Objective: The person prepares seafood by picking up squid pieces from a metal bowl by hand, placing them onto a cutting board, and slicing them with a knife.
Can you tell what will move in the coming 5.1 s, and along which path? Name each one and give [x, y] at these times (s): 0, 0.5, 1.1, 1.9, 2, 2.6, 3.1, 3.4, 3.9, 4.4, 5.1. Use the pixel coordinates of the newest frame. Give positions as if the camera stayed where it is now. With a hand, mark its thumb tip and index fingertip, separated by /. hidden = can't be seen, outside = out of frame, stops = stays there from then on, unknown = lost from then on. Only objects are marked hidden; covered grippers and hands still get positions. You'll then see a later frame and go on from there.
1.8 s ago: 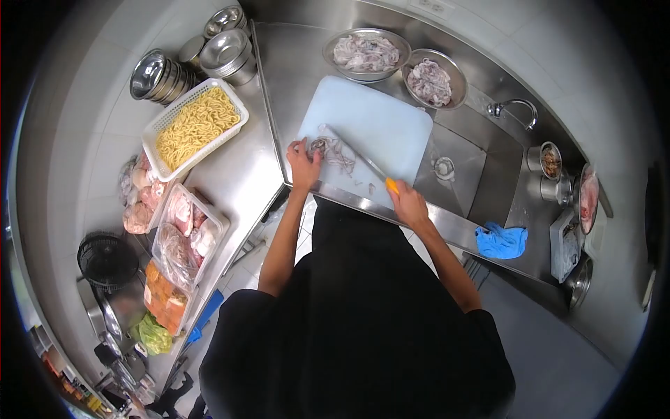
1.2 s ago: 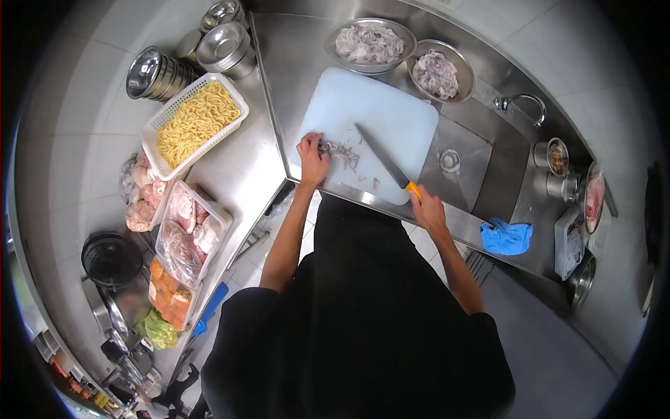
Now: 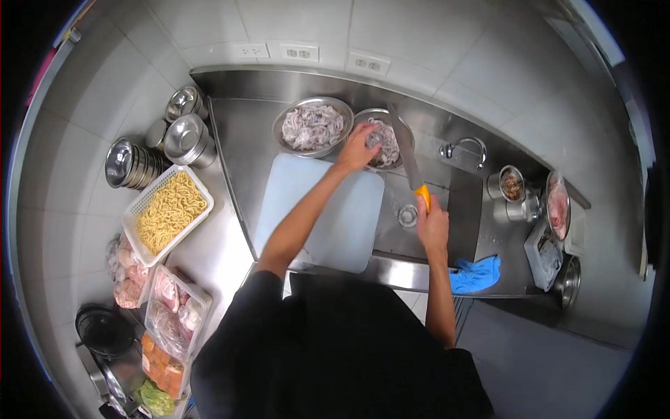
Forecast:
knife with orange handle: [409, 162] [392, 175] [389, 187] [406, 198] [405, 206] [325, 217] [358, 254] [311, 229] [306, 232] [355, 256] [320, 237]
squid tentacle piece: hidden hidden hidden [323, 107] [324, 158] [310, 221] [303, 225] [301, 226] [301, 227] [292, 228] [289, 223]
left hand: [377, 141]/[378, 127] [292, 139]/[296, 127] [294, 142]/[299, 134] [318, 113]/[318, 103] [315, 157]/[318, 147] [303, 232]/[304, 221] [290, 238]/[291, 225] [292, 234]/[289, 224] [293, 230]/[290, 227] [273, 228]/[271, 227] [276, 231]/[273, 227]
right hand: [420, 197]/[424, 202] [408, 216]/[413, 220] [406, 227]/[409, 230] [422, 243]/[424, 247] [419, 248]/[422, 251] [342, 246]/[349, 243] [381, 285]/[391, 282] [332, 263]/[341, 258] [326, 260]/[333, 255] [378, 283]/[386, 278] [342, 267]/[351, 263]

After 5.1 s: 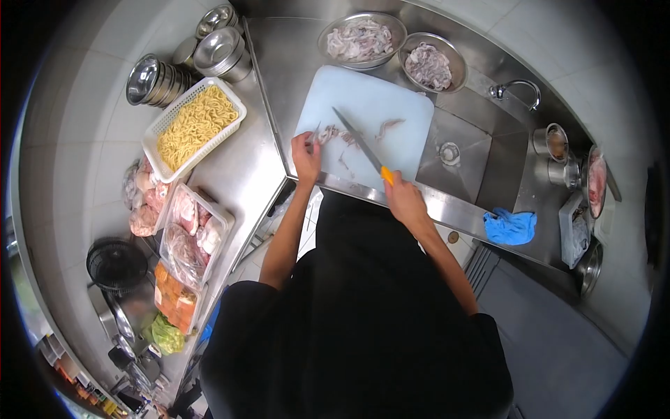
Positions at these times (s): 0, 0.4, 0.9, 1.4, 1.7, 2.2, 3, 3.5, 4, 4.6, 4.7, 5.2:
knife with orange handle: [365, 149] [339, 153] [426, 150] [367, 158] [391, 134] [470, 92] [464, 107] [477, 115] [388, 134] [408, 169] [392, 157] [369, 170]
squid tentacle piece: [330, 134] [334, 137] [342, 137] [348, 135] [372, 109] hidden hidden hidden hidden hidden hidden hidden
squid tentacle piece: hidden hidden hidden hidden hidden hidden [377, 8] outside [354, 133] [346, 142] [340, 143] [336, 144]
left hand: [315, 142]/[311, 137] [316, 146]/[315, 142] [332, 143]/[322, 128] [356, 144]/[344, 128] [380, 113]/[373, 96] [380, 39]/[379, 32] [379, 11]/[383, 10] outside [344, 146]/[345, 137] [336, 145]/[335, 137] [329, 150]/[327, 143] [320, 148]/[319, 144]
right hand: [387, 184]/[396, 181] [365, 185]/[370, 181] [434, 180]/[437, 181] [384, 182]/[390, 184] [407, 162]/[412, 165] [479, 128]/[484, 136] [473, 151]/[473, 157] [485, 157]/[487, 163] [405, 171]/[414, 169] [428, 204]/[437, 202] [412, 200]/[421, 198] [393, 204]/[401, 200]

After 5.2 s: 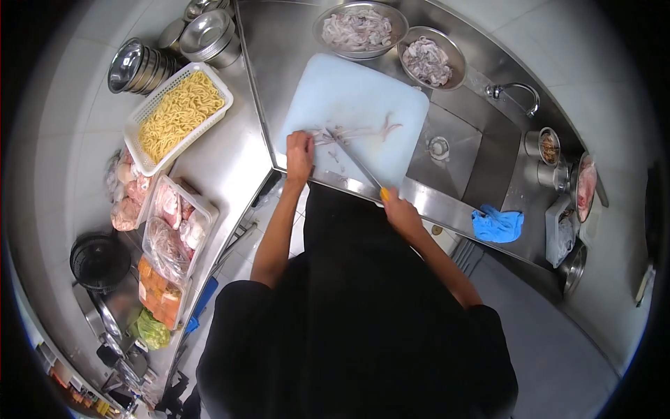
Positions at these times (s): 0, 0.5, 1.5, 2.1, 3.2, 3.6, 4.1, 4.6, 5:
knife with orange handle: [360, 164] [393, 154] [354, 154] [431, 105] [490, 119] [484, 116] [478, 116] [469, 122] [464, 115]
squid tentacle piece: [327, 136] [335, 127] [334, 134] [418, 67] hidden hidden hidden hidden hidden
left hand: [310, 140]/[309, 136] [322, 127]/[320, 123] [340, 143]/[328, 123] [422, 76]/[420, 56] [446, 61]/[441, 54] [363, 49]/[368, 36] [356, 16]/[360, 10] [357, 39]/[362, 34] [357, 6]/[356, 2]
right hand: [384, 200]/[392, 196] [406, 190]/[416, 188] [373, 181]/[378, 180] [437, 140]/[439, 144] [487, 156]/[481, 167] [483, 158]/[475, 170] [479, 158]/[472, 170] [470, 166]/[465, 175] [468, 161]/[464, 169]

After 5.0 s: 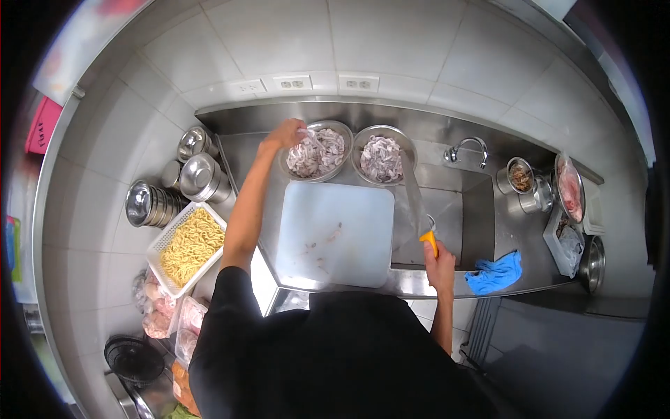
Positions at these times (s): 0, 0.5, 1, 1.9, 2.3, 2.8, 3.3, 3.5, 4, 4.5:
knife with orange handle: [415, 203] [422, 204] [407, 216] [342, 234] [368, 257] [315, 243] [362, 264] [359, 256] [308, 260] [335, 280]
squid tentacle piece: [308, 134] [309, 93] [331, 180] [320, 238] [317, 238] [305, 241] [315, 251] [308, 250] stops
left hand: [305, 136]/[304, 131] [309, 97]/[305, 90] [322, 189]/[317, 176] [311, 251]/[312, 244] [309, 246]/[308, 244] [304, 253]/[306, 248] [310, 262]/[316, 254] [297, 271]/[301, 265] [302, 264]/[301, 261] [289, 265]/[285, 265]
right hand: [428, 244]/[430, 250] [433, 245]/[434, 253] [425, 254]/[428, 260] [361, 264]/[371, 261] [393, 288]/[402, 283] [337, 269]/[345, 265] [386, 291]/[396, 287] [384, 286]/[393, 281] [328, 286]/[337, 281] [361, 305]/[368, 300]

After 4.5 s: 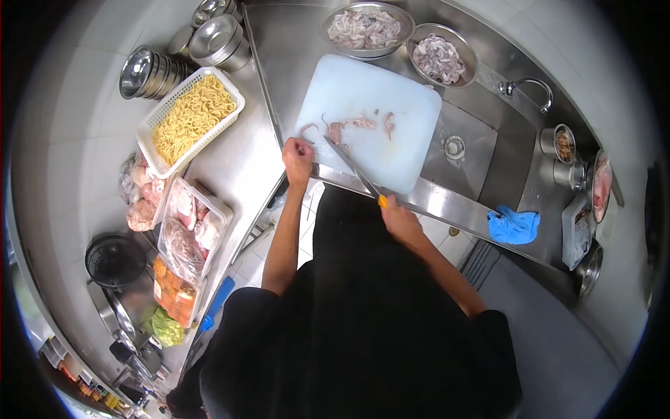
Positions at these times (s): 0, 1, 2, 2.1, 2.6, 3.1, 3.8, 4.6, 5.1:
knife with orange handle: [358, 173] [354, 150] [468, 93] [470, 95] [479, 106] [490, 112] [387, 125] [411, 133] [360, 130]
squid tentacle piece: hidden hidden hidden hidden hidden outside [355, 126] stops
left hand: [306, 146]/[301, 144] [344, 138]/[330, 122] [374, 42]/[381, 37] [377, 36]/[381, 31] [378, 37]/[386, 30] outside [341, 133]/[345, 125] [345, 127]/[346, 119] [346, 134]/[346, 127]
right hand: [383, 209]/[391, 205] [374, 174]/[381, 174] [481, 140]/[480, 147] [481, 143]/[479, 153] [486, 153]/[483, 158] [494, 159]/[491, 168] [404, 165]/[413, 164] [427, 181]/[437, 180] [379, 166]/[387, 164]

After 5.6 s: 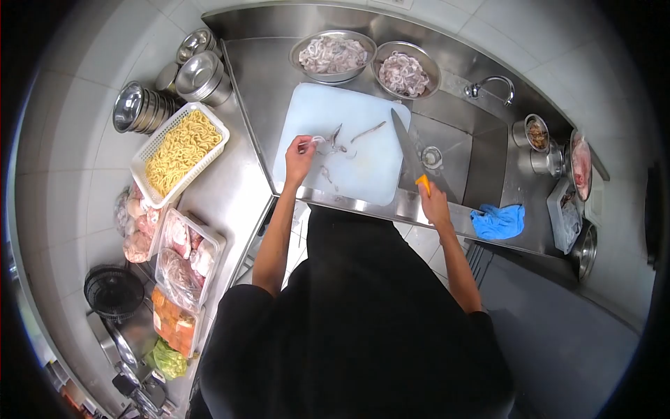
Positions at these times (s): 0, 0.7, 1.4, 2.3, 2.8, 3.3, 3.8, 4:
knife with orange handle: [409, 153] [345, 164] [442, 88] [433, 108] [434, 113] [437, 118] [420, 139] [401, 152]
squid tentacle piece: hidden hidden hidden [350, 27] outside outside [340, 113] [335, 129]
left hand: [315, 145]/[312, 142] [331, 152]/[319, 140] [394, 64]/[394, 54] [347, 27]/[351, 20] outside outside [321, 125]/[321, 121] [313, 153]/[318, 141]
right hand: [419, 185]/[424, 186] [364, 186]/[371, 187] [453, 125]/[465, 130] [448, 150]/[454, 154] [448, 155]/[453, 160] [451, 164]/[455, 168] [436, 183]/[441, 187] [418, 189]/[426, 189]

